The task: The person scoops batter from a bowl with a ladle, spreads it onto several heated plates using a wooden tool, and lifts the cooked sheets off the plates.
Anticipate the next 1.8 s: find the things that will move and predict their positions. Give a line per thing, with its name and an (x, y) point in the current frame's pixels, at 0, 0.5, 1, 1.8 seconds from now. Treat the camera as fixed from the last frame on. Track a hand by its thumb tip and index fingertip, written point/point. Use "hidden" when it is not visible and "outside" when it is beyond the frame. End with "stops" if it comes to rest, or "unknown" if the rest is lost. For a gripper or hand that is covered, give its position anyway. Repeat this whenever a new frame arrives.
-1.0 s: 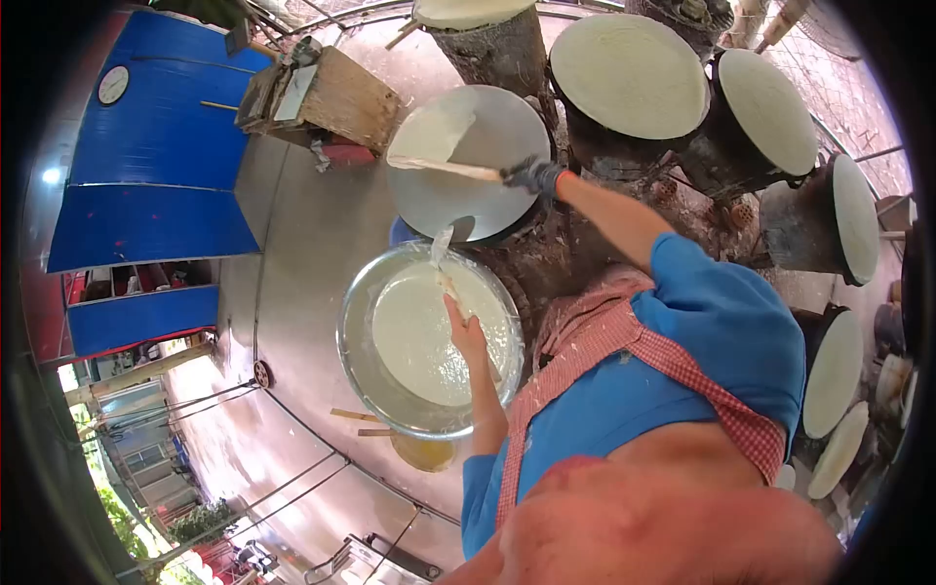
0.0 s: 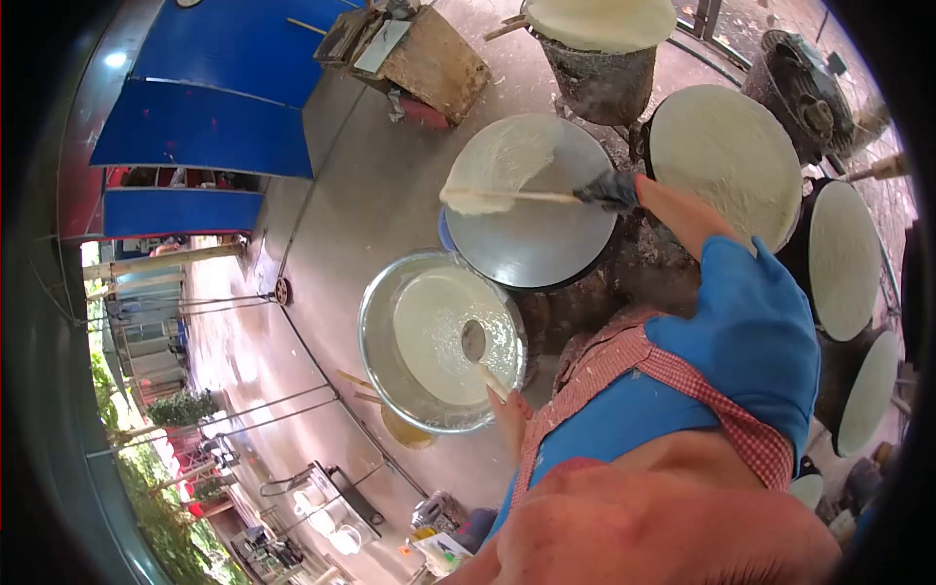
metal ladle with wooden handle: (490, 379) (496, 399) (506, 415) (478, 442)
flat wooden batter spreader: (519, 196) (537, 222) (550, 217) (541, 302)
left hand: (514, 393)/(488, 386) (521, 407)/(501, 402) (529, 420)/(514, 416) (494, 451)/(481, 439)
right hand: (587, 194)/(589, 197) (595, 185)/(594, 186) (607, 196)/(603, 198) (598, 332)/(595, 317)

